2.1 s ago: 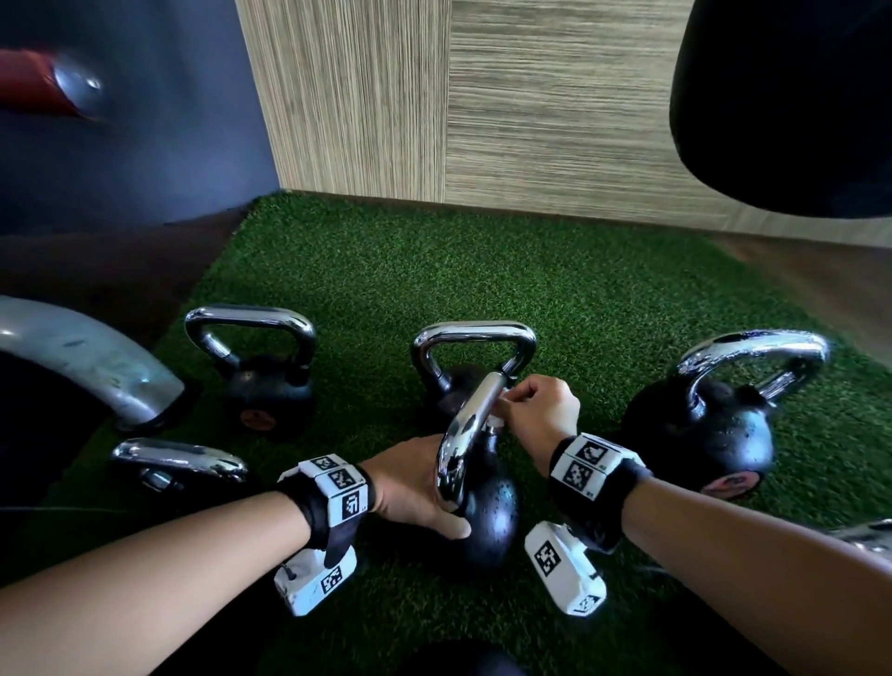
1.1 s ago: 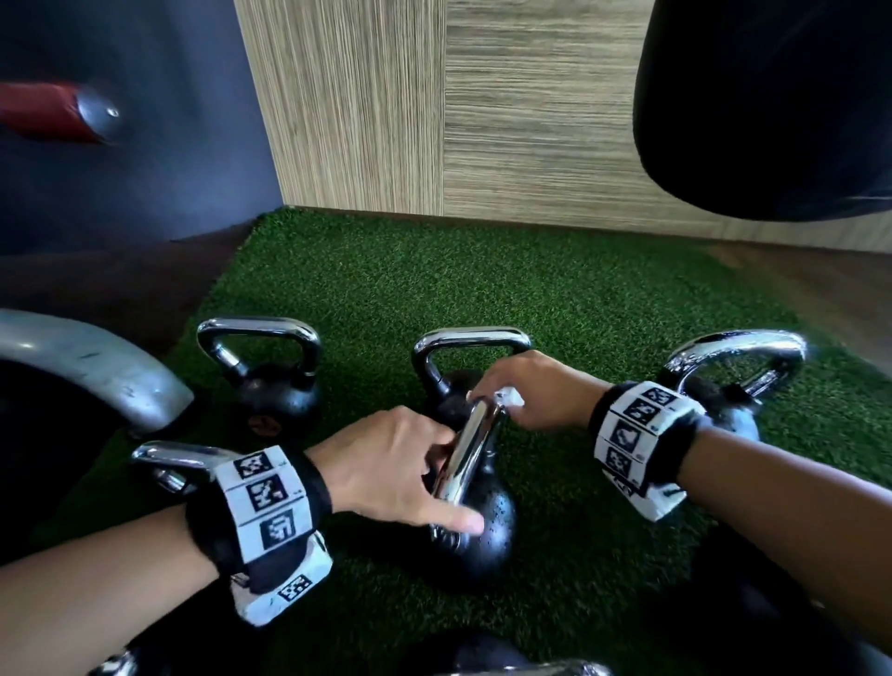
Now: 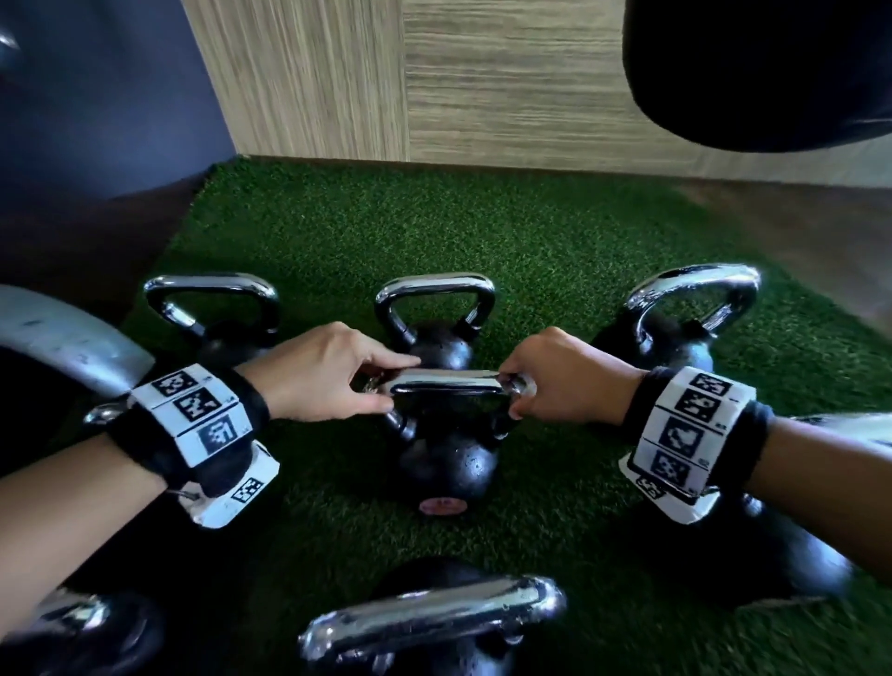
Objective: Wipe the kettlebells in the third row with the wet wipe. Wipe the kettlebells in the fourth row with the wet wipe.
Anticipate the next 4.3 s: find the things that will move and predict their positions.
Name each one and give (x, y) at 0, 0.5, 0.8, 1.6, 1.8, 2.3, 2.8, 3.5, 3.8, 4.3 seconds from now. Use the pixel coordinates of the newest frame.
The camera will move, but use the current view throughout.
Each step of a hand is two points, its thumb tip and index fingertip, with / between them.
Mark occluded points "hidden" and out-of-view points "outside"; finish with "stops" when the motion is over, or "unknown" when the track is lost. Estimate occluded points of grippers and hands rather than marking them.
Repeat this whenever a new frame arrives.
white wet wipe: (525, 385) (500, 447) (506, 520) (416, 644) (482, 615) (566, 623) (566, 608) (530, 577) (401, 626) (377, 624)
smaller black kettlebell with chrome handle: (446, 446) (465, 506) stops
medium black kettlebell with chrome handle: (435, 620) (435, 620) (435, 620) (443, 665) (441, 650) (443, 664) outside outside stops
left hand: (396, 402)/(428, 352) (288, 508)/(339, 492) outside/(270, 597) outside/(418, 611) outside/(401, 586) outside/(397, 583) outside/(401, 593) outside/(222, 595) (314, 659)/(397, 610) (359, 610)/(357, 562)
right hand: (514, 412)/(527, 402) (516, 471)/(456, 433) (515, 529)/(464, 502) (432, 621)/(400, 625) (500, 604)/(474, 593) (582, 627)/(571, 602) (567, 615)/(556, 583) (543, 609)/(538, 561) (416, 653)/(435, 583) (538, 652)/(469, 480)

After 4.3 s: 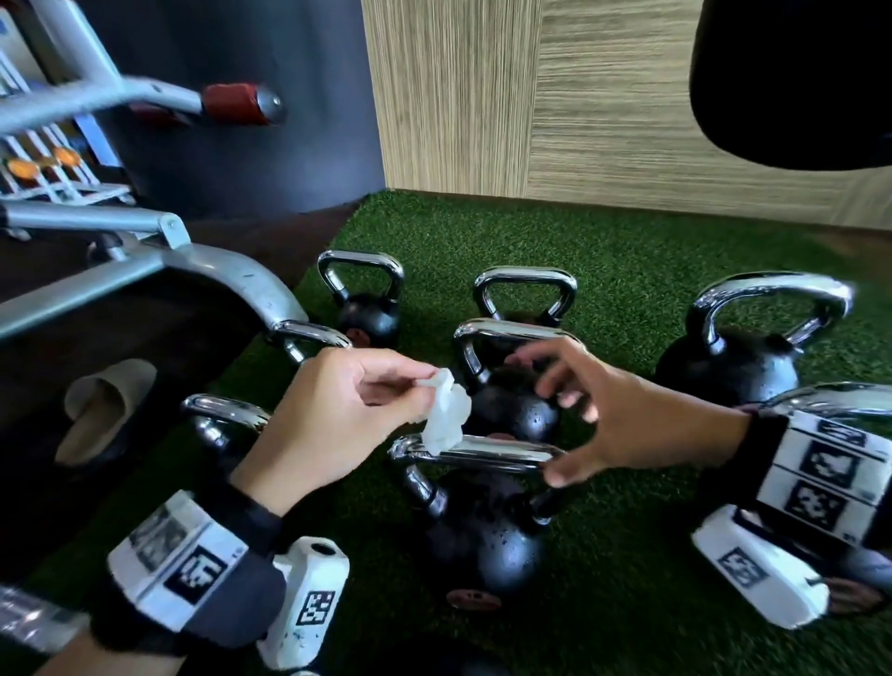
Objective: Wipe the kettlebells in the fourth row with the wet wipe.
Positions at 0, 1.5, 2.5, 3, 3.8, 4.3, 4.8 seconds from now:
white wet wipe: (445, 410) (407, 512) (466, 442) (468, 393) (465, 505) (471, 542) (422, 398)
medium black kettlebell with chrome handle: (479, 521) (483, 517) (489, 500) (488, 498) (489, 500) (492, 498) (483, 501)
left hand: (436, 394)/(439, 373) (406, 514)/(413, 497) (469, 442)/(469, 430) (464, 400)/(468, 382) (460, 522)/(456, 503) (470, 559)/(464, 552) (417, 399)/(411, 382)
right hand: (551, 488)/(520, 365) (524, 554)/(517, 498) (492, 528)/(488, 456) (493, 525)/(494, 460) (490, 525)/(492, 458) (494, 524)/(494, 458) (500, 395)/(503, 378)

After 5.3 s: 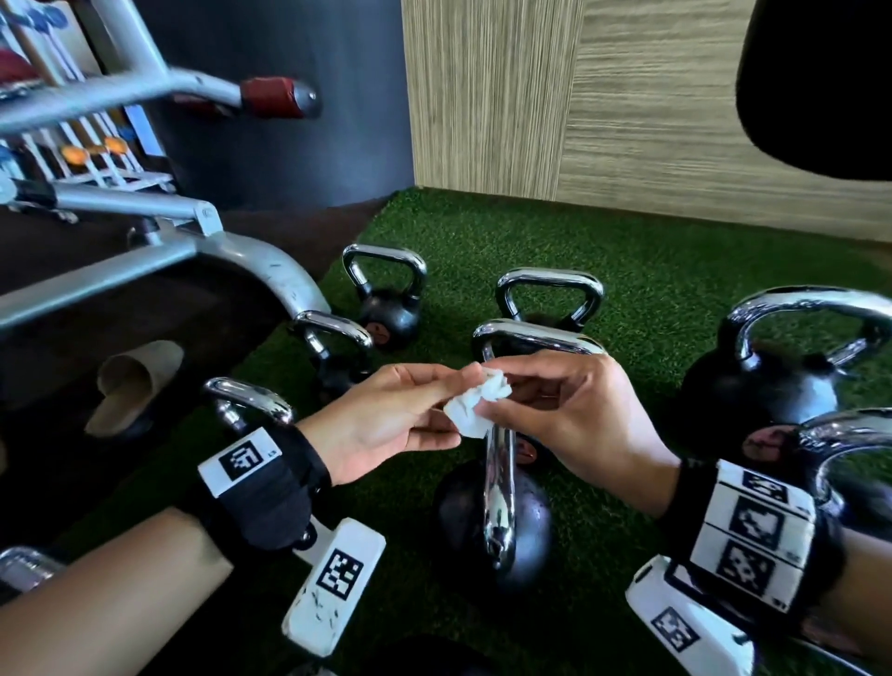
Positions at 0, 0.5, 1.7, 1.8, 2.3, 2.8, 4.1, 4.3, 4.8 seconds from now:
white wet wipe: (475, 403) (533, 434) (500, 389) (493, 408) (480, 446) (499, 485) (486, 410) (479, 427) (480, 426)
medium black kettlebell with chrome handle: (495, 509) (502, 502) (495, 482) (491, 482) (492, 484) (494, 480) (495, 495) stops
left hand: (477, 374)/(490, 391) (490, 607)/(504, 451) (488, 539)/(498, 463) (485, 541)/(495, 469) (496, 529)/(503, 467) (489, 544)/(511, 478) (486, 576)/(508, 458) (487, 581)/(504, 447) (478, 570)/(500, 453)
right hand: (480, 409)/(480, 369) (525, 437)/(537, 426) (519, 389)/(498, 372) (511, 409)/(488, 390) (489, 459)/(493, 437) (501, 484)/(484, 471) (502, 421)/(520, 418) (504, 432)/(524, 427) (496, 438)/(520, 429)

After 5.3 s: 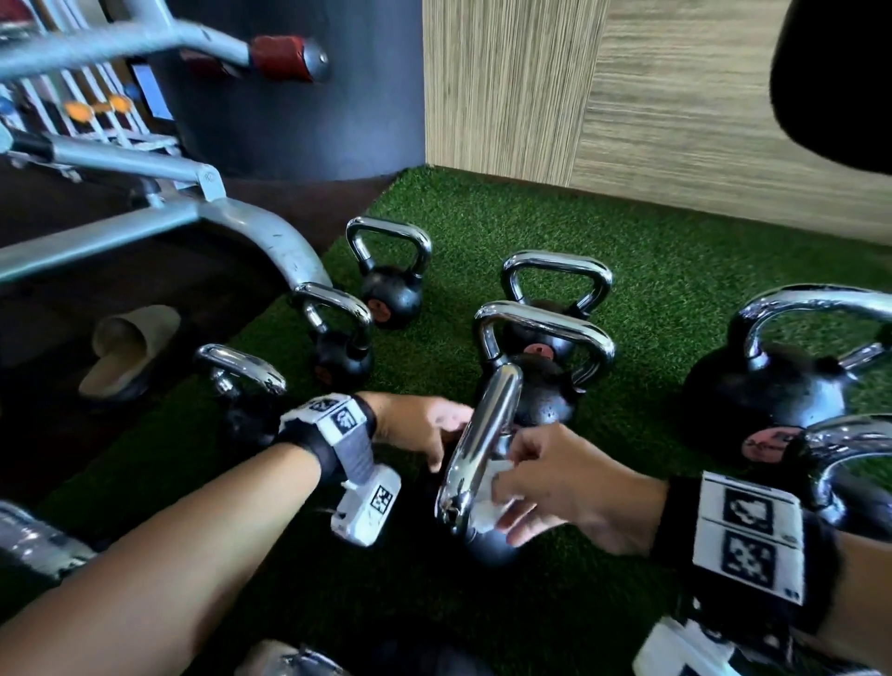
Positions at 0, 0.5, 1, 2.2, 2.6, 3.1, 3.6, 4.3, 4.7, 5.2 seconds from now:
white wet wipe: (489, 495) (485, 502) (584, 433) (506, 573) outside outside outside outside outside outside
larger black kettlebell with chrome handle: (404, 655) (404, 655) (404, 655) (404, 655) (404, 655) outside outside outside outside outside
left hand: (437, 477)/(486, 427) (515, 397)/(525, 389) (431, 426)/(417, 411) (357, 513)/(376, 482) outside outside/(364, 645) outside/(368, 651) outside outside outside
right hand: (501, 504)/(505, 484) (434, 479)/(473, 470) (536, 457)/(522, 423) (510, 652)/(487, 505) outside/(363, 665) outside outside outside outside outside

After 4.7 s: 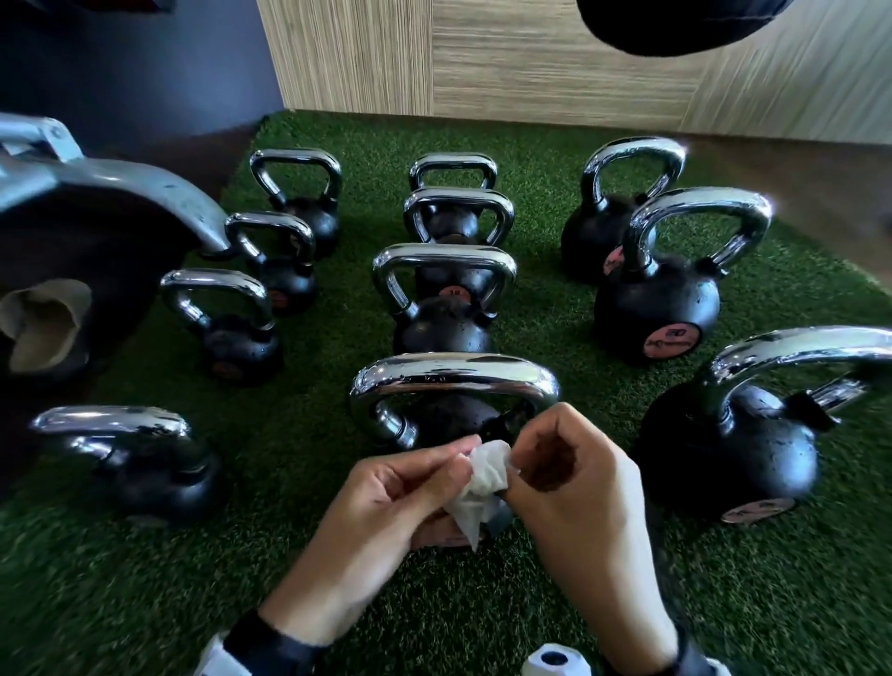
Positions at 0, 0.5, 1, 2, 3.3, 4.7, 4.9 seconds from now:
white wet wipe: (479, 486) (460, 352) (397, 360) (399, 374) (446, 348) (405, 400) (443, 387)
larger black kettlebell with chrome handle: (450, 425) (466, 450) (453, 446) (463, 443) (463, 443) (457, 450) (457, 450)
left hand: (460, 469)/(484, 443) (433, 363)/(447, 330) (371, 377)/(381, 344) (413, 372)/(395, 408) (437, 359)/(445, 332) (383, 419)/(401, 393) (420, 395)/(442, 363)
right hand: (489, 473)/(520, 471) (487, 438)/(501, 413) (489, 442)/(503, 417) (509, 527)/(502, 493) (469, 419)/(471, 394) (493, 405)/(512, 337) (436, 438)/(469, 341)

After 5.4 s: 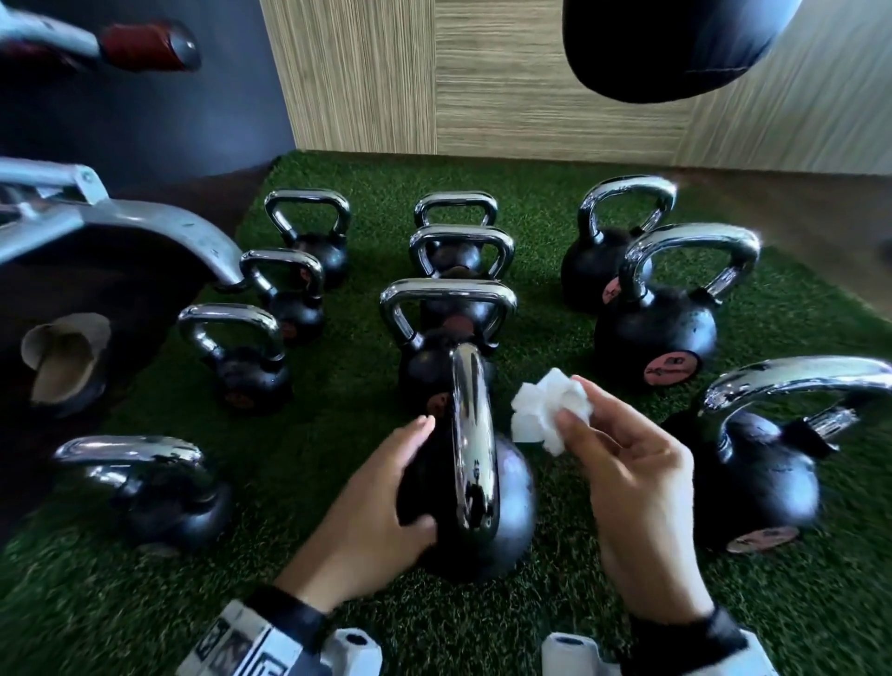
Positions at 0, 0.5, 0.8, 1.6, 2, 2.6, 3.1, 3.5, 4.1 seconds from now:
white wet wipe: (548, 408) (542, 419) (493, 409) (490, 371) (461, 465) (455, 528) (464, 517) (474, 488) (482, 413)
left hand: (444, 520)/(442, 416) (505, 524)/(460, 423) unknown
right hand: (563, 418)/(575, 382) (554, 423)/(565, 407) (508, 402)/(509, 385) (500, 404)/(492, 362) (461, 499)/(459, 445) (464, 547)/(456, 504) (469, 494)/(436, 489) (463, 478)/(437, 459) (472, 414)/(459, 375)

